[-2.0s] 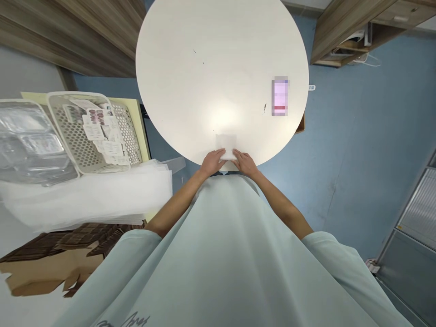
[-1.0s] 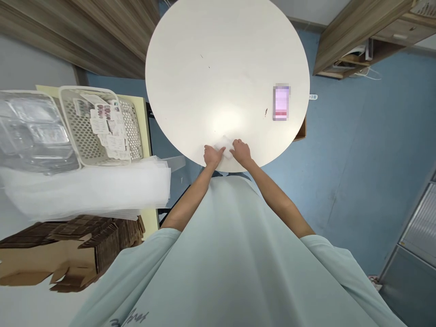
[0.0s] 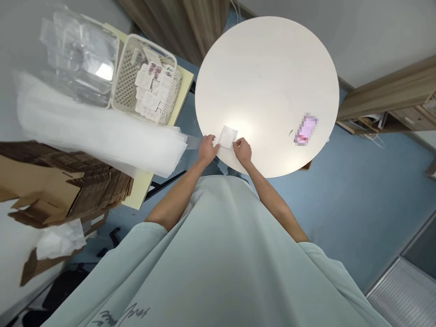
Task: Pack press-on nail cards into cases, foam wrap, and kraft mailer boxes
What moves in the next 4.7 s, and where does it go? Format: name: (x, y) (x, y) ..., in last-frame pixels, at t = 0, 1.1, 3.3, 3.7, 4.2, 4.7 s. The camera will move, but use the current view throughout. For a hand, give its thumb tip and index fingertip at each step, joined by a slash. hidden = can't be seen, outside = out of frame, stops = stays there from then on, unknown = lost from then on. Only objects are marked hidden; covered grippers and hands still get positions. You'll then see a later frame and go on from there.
kraft mailer box: hidden (44, 186) (144, 89) (277, 125) (268, 134) (265, 134)
left hand: (219, 144)/(217, 138) (88, 196)/(84, 188) (148, 135)/(185, 126) (269, 143)/(274, 142) (254, 156)/(257, 159) (241, 153)/(250, 141)
right hand: (235, 143)/(236, 144) (92, 190)/(99, 188) (201, 156)/(240, 116) unknown

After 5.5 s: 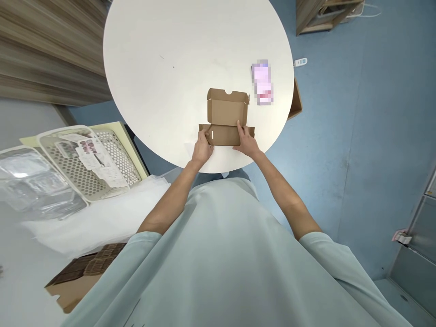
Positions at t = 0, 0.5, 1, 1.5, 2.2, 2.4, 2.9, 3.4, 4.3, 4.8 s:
kraft mailer box: (227, 122) (226, 122) (226, 122) (226, 123) (224, 124) (224, 124) (225, 124) (238, 132) (256, 141) (256, 140)
left hand: (211, 146)/(209, 128) (211, 137)/(211, 125) (213, 141)/(210, 139) (211, 139)/(211, 139) (209, 140)/(209, 140) (210, 141)/(209, 139) (212, 141)/(211, 139) (220, 144)/(221, 143) (236, 140)/(235, 141) (237, 140)/(238, 138)
right hand: (231, 148)/(237, 120) (232, 148)/(236, 118) (231, 148)/(236, 118) (229, 150)/(235, 119) (249, 139)/(256, 127) (252, 141)/(250, 142) (238, 139)/(239, 140) (248, 150)/(246, 152) (257, 159)/(254, 162) (258, 160)/(255, 161)

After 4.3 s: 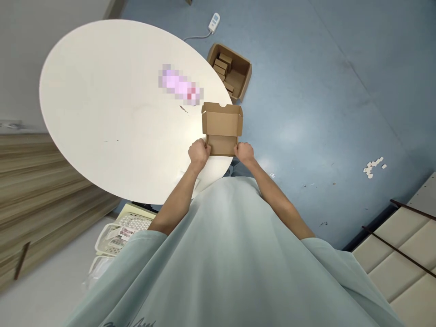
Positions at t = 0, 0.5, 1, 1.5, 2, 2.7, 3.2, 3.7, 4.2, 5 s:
white foam-wrapped nail case: (187, 177) (187, 177) (187, 177) (187, 177) (187, 177) (187, 177) (187, 177) (192, 174) (191, 175) (195, 154)
kraft mailer box: (222, 132) (221, 132) (220, 130) (220, 130) (220, 128) (211, 133) (203, 135) (184, 141) (183, 147) (177, 150)
left hand: (206, 146)/(206, 148) (206, 146)/(207, 143) (205, 144)/(207, 144) (205, 144)/(207, 143) (204, 143)/(206, 142) (201, 153)/(203, 151) (197, 157)/(199, 155) (184, 177)/(172, 180) (190, 182)/(182, 185) (189, 163)/(179, 161)
right hand: (237, 146)/(238, 149) (237, 146)/(237, 148) (237, 144)/(236, 148) (235, 144)/(235, 148) (236, 143)/(235, 147) (230, 142)/(230, 147) (225, 141)/(225, 147) (205, 140)/(208, 144) (203, 142)/(205, 146) (196, 153)/(199, 151)

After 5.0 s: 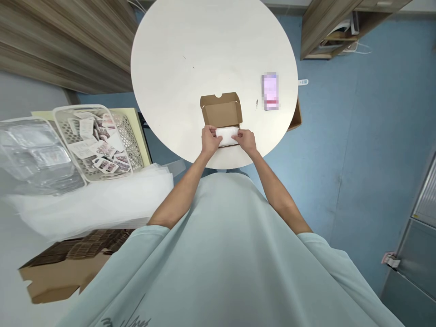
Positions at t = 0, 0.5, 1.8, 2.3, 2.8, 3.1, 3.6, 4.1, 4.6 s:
kraft mailer box: (223, 122) (223, 122) (236, 126) (236, 135) (235, 137) (234, 139) stops
left hand: (220, 137)/(216, 129) (224, 139)/(223, 135) (229, 120)/(220, 104) (224, 144)/(220, 126) (218, 144)/(222, 137) (218, 148)/(221, 143) (216, 147)/(216, 141) stops
right hand: (233, 137)/(240, 139) (231, 137)/(231, 140) (248, 120)/(255, 113) (243, 145)/(252, 131) (248, 152)/(246, 144) (246, 157)/(244, 149) (239, 157)/(239, 153) stops

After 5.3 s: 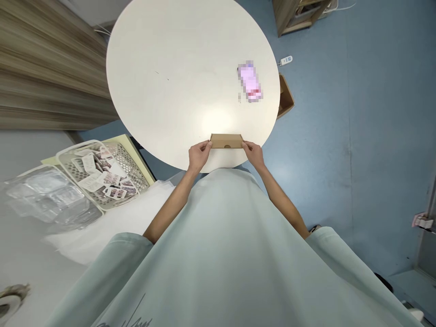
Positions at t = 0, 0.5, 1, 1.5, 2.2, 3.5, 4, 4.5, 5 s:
kraft mailer box: (226, 141) (228, 142) (227, 144) (229, 144) (229, 141) (237, 139) (242, 148) (256, 152) (300, 123)
left hand: (211, 143)/(212, 144) (215, 143)/(212, 136) (215, 147)/(214, 140) (216, 145)/(215, 140) (218, 151)/(216, 147) (230, 145)/(232, 135) (233, 153)/(238, 145) (247, 155)/(253, 147) (289, 126)/(295, 120)
right hand: (242, 142)/(239, 144) (242, 141)/(240, 135) (242, 144)/(240, 139) (240, 142)/(241, 140) (240, 146)/(241, 144) (245, 142)/(241, 137) (251, 152)/(247, 142) (261, 158)/(260, 149) (300, 132)/(297, 125)

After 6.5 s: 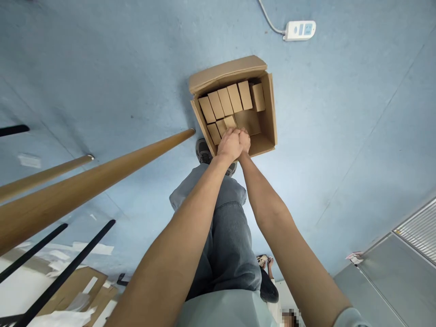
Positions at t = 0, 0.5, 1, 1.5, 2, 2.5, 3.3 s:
left hand: (240, 142)/(245, 134) (232, 154)/(239, 144) (242, 269)/(267, 231) unknown
right hand: (237, 134)/(236, 132) (239, 147)/(238, 144) (260, 220)/(257, 197) unknown

